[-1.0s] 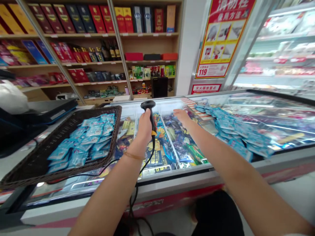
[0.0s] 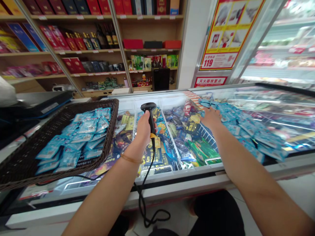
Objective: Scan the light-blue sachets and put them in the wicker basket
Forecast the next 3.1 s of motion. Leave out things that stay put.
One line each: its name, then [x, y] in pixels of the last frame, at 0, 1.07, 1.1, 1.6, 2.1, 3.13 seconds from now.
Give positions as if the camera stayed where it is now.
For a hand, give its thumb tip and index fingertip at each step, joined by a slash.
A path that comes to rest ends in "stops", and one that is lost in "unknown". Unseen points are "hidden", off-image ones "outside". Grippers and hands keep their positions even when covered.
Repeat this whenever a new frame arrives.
black handheld barcode scanner: [150, 117] [157, 118] [157, 118] [163, 119] [164, 120] [88, 112]
light-blue sachet: hidden [177, 102] [176, 102] [170, 101] [151, 101] [105, 103]
left hand: [148, 110]/[152, 117] [159, 114]/[158, 122] [160, 114]/[159, 123] [166, 118]/[164, 124] [167, 119]/[166, 125] [83, 105]/[93, 111]
right hand: [199, 117]/[202, 109] [176, 101]/[178, 102] [175, 101]/[176, 101] [170, 100]/[171, 102] unknown

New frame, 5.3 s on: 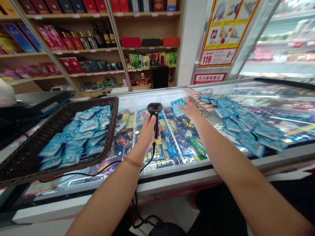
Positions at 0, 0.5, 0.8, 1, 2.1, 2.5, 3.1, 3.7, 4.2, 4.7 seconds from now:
black handheld barcode scanner: [156, 117] [168, 117] [169, 117] [169, 117] [74, 116] [79, 120] [156, 110] [158, 120] [157, 120] [167, 118]
light-blue sachet: [178, 107] [177, 98] [176, 96] [174, 96] [105, 100] hidden hidden hidden hidden hidden
light-blue sachet: hidden hidden hidden hidden hidden hidden hidden hidden [184, 109] [182, 100]
left hand: [157, 113]/[157, 120] [171, 119]/[169, 123] [171, 119]/[170, 124] [171, 120]/[170, 124] [66, 105]/[80, 112] [72, 112]/[85, 118] [158, 106]/[158, 114] [160, 115]/[159, 123] [158, 115]/[159, 122] [168, 119]/[167, 124]
right hand: [177, 107]/[179, 106] [177, 95]/[179, 98] [176, 95]/[177, 98] [174, 95]/[176, 99] [107, 102]/[109, 97] unknown

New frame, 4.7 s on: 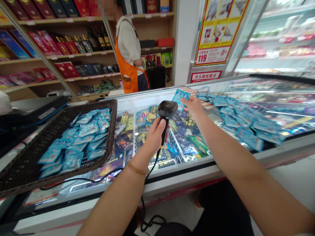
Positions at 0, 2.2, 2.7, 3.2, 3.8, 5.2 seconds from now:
black handheld barcode scanner: [166, 117] [114, 120] [150, 117] [149, 119] [147, 119] [159, 118]
left hand: [167, 118]/[167, 124] [106, 111]/[118, 119] [149, 113]/[151, 119] [149, 114]/[151, 121] [147, 115]/[149, 121] [162, 119]/[162, 123]
right hand: [179, 98]/[182, 100] [132, 106]/[130, 103] unknown

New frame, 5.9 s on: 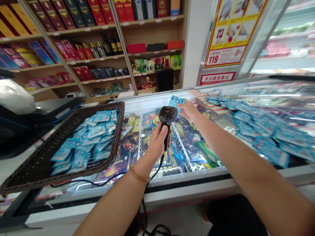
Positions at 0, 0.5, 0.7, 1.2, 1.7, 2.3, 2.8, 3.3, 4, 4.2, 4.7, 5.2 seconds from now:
black handheld barcode scanner: [167, 123] [170, 124] [171, 125] [133, 116] [80, 129] [155, 118] [159, 122] [161, 124] [163, 124] [164, 124] [174, 125] [178, 126]
light-blue sachet: [177, 104] [176, 101] [176, 102] [149, 106] hidden hidden hidden hidden hidden hidden hidden hidden
light-blue sachet: hidden hidden hidden hidden hidden hidden hidden hidden [190, 117] [186, 113] [184, 102] [185, 102]
left hand: [168, 125]/[169, 128] [171, 126]/[171, 129] [172, 126]/[172, 130] [132, 112]/[136, 119] [72, 120]/[85, 124] [154, 112]/[157, 120] [160, 120]/[160, 125] [163, 122]/[163, 128] [166, 123]/[165, 128] [166, 123]/[166, 128] [177, 127]/[175, 132] [180, 130]/[179, 134]
right hand: [174, 102]/[176, 100] [174, 99]/[176, 101] [175, 98]/[175, 100] [147, 103]/[150, 102] [101, 107]/[101, 103] [190, 107]/[187, 105] [211, 113]/[219, 111] [185, 119]/[189, 118] [186, 120]/[191, 113] [183, 113]/[187, 109] [185, 99]/[187, 103] [186, 98]/[190, 104]

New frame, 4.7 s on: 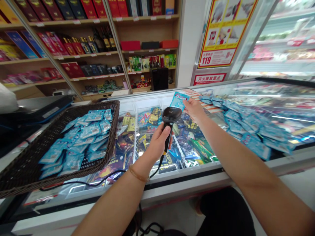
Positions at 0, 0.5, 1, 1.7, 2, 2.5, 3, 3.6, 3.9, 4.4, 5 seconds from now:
black handheld barcode scanner: [170, 123] [174, 125] [147, 120] [104, 131] [136, 115] [152, 120] [153, 121] [155, 123] [157, 123] [162, 123] [170, 125]
light-blue sachet: [179, 101] [180, 101] [166, 107] hidden hidden hidden hidden hidden hidden hidden hidden
light-blue sachet: hidden hidden hidden hidden hidden hidden hidden [178, 119] [177, 110] [179, 107] [179, 101]
left hand: [172, 125]/[171, 130] [175, 128]/[174, 132] [146, 113]/[150, 122] [97, 125]/[113, 132] [134, 111]/[140, 118] [152, 118]/[154, 123] [154, 120]/[155, 125] [157, 121]/[158, 125] [158, 122]/[159, 127] [163, 125]/[164, 127] [170, 129]/[171, 131]
right hand: [180, 98]/[182, 103] [181, 97]/[185, 103] [168, 102]/[168, 105] [114, 104]/[110, 103] [173, 105]/[170, 104] [205, 111]/[209, 109] [173, 120]/[177, 119] [179, 124]/[181, 115] [173, 112]/[180, 106] [176, 105]/[180, 104] [179, 97]/[178, 99]

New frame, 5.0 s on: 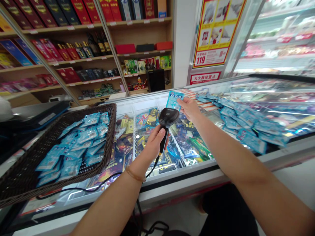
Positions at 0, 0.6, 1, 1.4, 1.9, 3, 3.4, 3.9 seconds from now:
black handheld barcode scanner: [166, 125] [169, 126] [141, 117] [58, 126] [69, 128] [152, 122] stops
light-blue sachet: [175, 101] [173, 100] [160, 105] [107, 107] hidden hidden hidden hidden
heap of light-blue sachets: [248, 123] [248, 123] [248, 123] [248, 123] [248, 123] hidden [239, 118] [233, 118]
left hand: [166, 129]/[168, 131] [168, 130]/[170, 132] [142, 112]/[145, 121] [47, 117]/[65, 122] [60, 119]/[75, 126] [151, 116]/[154, 123] [154, 117]/[157, 123] [153, 117]/[156, 124]
right hand: [174, 97]/[174, 99] [174, 97]/[174, 100] [159, 102]/[161, 105] [110, 104]/[109, 103] [111, 110]/[112, 106] unknown

